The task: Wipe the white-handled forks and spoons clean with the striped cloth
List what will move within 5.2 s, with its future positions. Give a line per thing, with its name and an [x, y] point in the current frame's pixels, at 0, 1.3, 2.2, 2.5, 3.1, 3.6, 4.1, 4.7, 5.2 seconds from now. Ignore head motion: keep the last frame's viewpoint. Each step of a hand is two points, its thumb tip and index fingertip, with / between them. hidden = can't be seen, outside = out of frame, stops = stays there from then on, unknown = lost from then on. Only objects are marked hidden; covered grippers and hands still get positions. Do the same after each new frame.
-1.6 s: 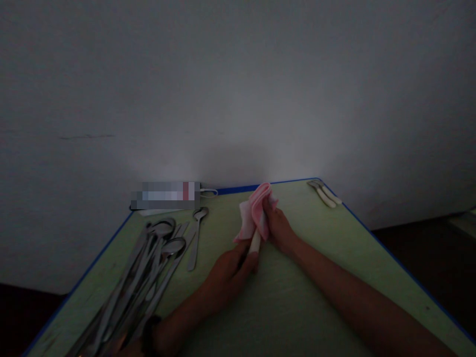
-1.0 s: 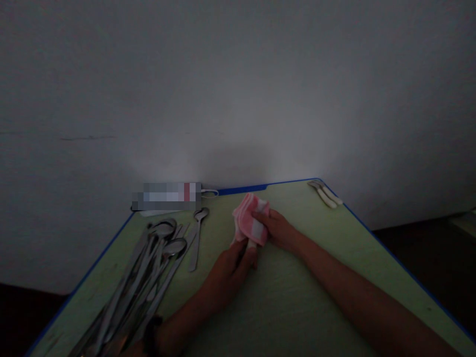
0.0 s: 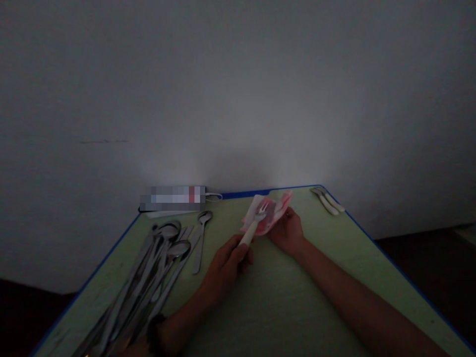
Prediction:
white-handled fork: [253, 227] [219, 191] [204, 189] [209, 195] [216, 205] [217, 204] [209, 200] [212, 195] [211, 190]
pink and white striped cloth: [268, 213] [267, 222] [224, 211] [222, 226] [226, 227] [222, 221] [215, 213] [221, 203] [218, 199]
left hand: [248, 245]/[253, 253] [231, 205]/[223, 182] [207, 190]/[203, 195] [202, 186]/[198, 191] [204, 202]/[208, 206] [201, 201]/[209, 202] [197, 198]/[205, 200] [200, 193]/[204, 196] [204, 186]/[207, 204]
right hand: [279, 206]/[272, 204] [274, 207]/[268, 213] [227, 195]/[223, 206] [214, 207]/[217, 220] [225, 217]/[233, 220] [222, 215]/[228, 221] [212, 209]/[216, 214] [219, 201]/[221, 203] [220, 195]/[224, 196]

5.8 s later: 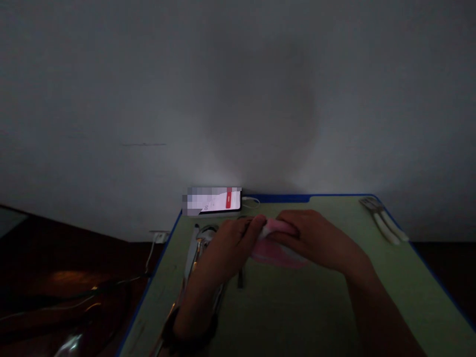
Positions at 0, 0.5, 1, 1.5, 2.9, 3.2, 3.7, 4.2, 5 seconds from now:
white-handled fork: hidden hidden [290, 236] [320, 257] [320, 273] [313, 270] [302, 266] [314, 285] [302, 265]
pink and white striped cloth: [276, 245] [280, 256] [317, 260] [358, 305] [354, 311] [331, 331] [348, 305] [357, 313] [342, 314]
left hand: [262, 219]/[264, 239] [267, 224]/[268, 244] [276, 231]/[274, 245] [287, 261]/[289, 232] [299, 266]/[294, 272] [318, 278]/[313, 280] [275, 252]/[272, 256] [294, 270]/[292, 281] [289, 251]/[290, 261]
right hand: [272, 238]/[282, 239] [273, 239]/[282, 245] [312, 253]/[304, 248] [345, 286]/[339, 279] [345, 294]/[347, 283] [324, 309]/[323, 295] [351, 281]/[339, 272] [371, 290]/[329, 258] [364, 293]/[328, 258]

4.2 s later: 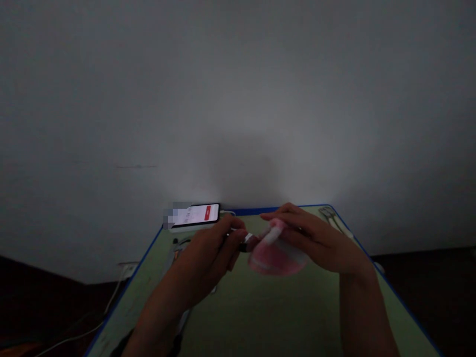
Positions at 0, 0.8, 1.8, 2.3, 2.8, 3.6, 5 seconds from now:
white-handled fork: [254, 241] [246, 227] [256, 239] [261, 214] [258, 224] [252, 216] [262, 221]
pink and white striped cloth: [277, 251] [266, 249] [287, 270] [277, 227] [277, 267] [274, 256] hidden
left hand: [242, 233]/[243, 245] [238, 220]/[242, 230] [229, 230]/[235, 233] [240, 217]/[240, 213] [248, 226]/[256, 222] [232, 207]/[235, 209] [268, 231]/[270, 233]
right hand: [283, 235]/[264, 223] [276, 233]/[261, 221] [279, 251]/[277, 252] [281, 228]/[272, 213] [267, 246]/[277, 251] [271, 232]/[268, 237] unknown

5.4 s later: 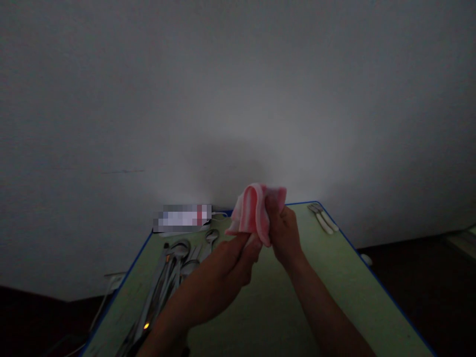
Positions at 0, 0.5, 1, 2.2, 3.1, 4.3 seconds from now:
pink and white striped cloth: [256, 212] [263, 245] [259, 221] [261, 202] hidden [256, 212]
right hand: [269, 204]/[266, 222] [261, 251]/[255, 243] [268, 207]/[256, 216] [283, 192]/[263, 184] unknown

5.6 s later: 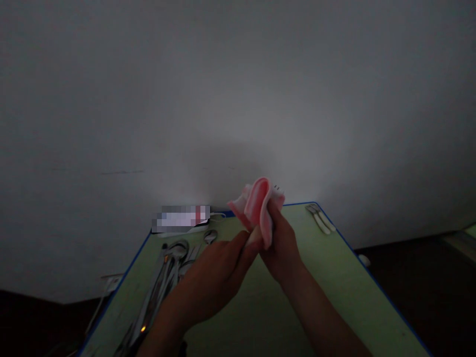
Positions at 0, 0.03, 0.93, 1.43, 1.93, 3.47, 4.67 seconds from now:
white-handled fork: [256, 233] [256, 235] [254, 232] [250, 226] [249, 211] [260, 233] [253, 250]
pink and white striped cloth: [257, 208] [259, 208] [263, 203] [260, 201] [269, 210] hidden [285, 224]
left hand: [258, 248]/[256, 257] [258, 249]/[255, 261] [252, 246]/[243, 263] [244, 243]/[239, 260] [235, 235]/[233, 257] [263, 253]/[257, 265] [251, 262]/[240, 278]
right hand: [274, 201]/[257, 202] [275, 200]/[258, 201] [275, 198]/[258, 190] [277, 202]/[270, 199] [276, 205]/[264, 192] unknown

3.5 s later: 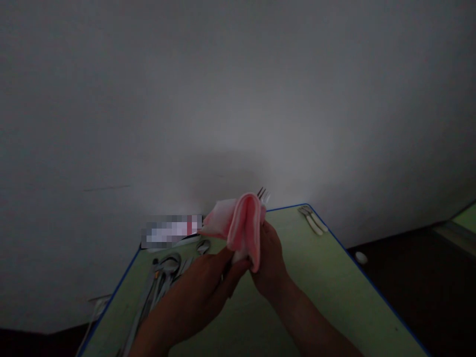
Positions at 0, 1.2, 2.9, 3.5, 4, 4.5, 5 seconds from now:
white-handled fork: [244, 244] [235, 263] hidden [218, 246] [217, 235] [241, 242] [239, 259]
pink and white striped cloth: hidden [267, 236] [256, 257] [230, 236] [250, 231] [240, 227] [231, 222]
left hand: [246, 265]/[242, 277] [231, 277]/[222, 294] unknown

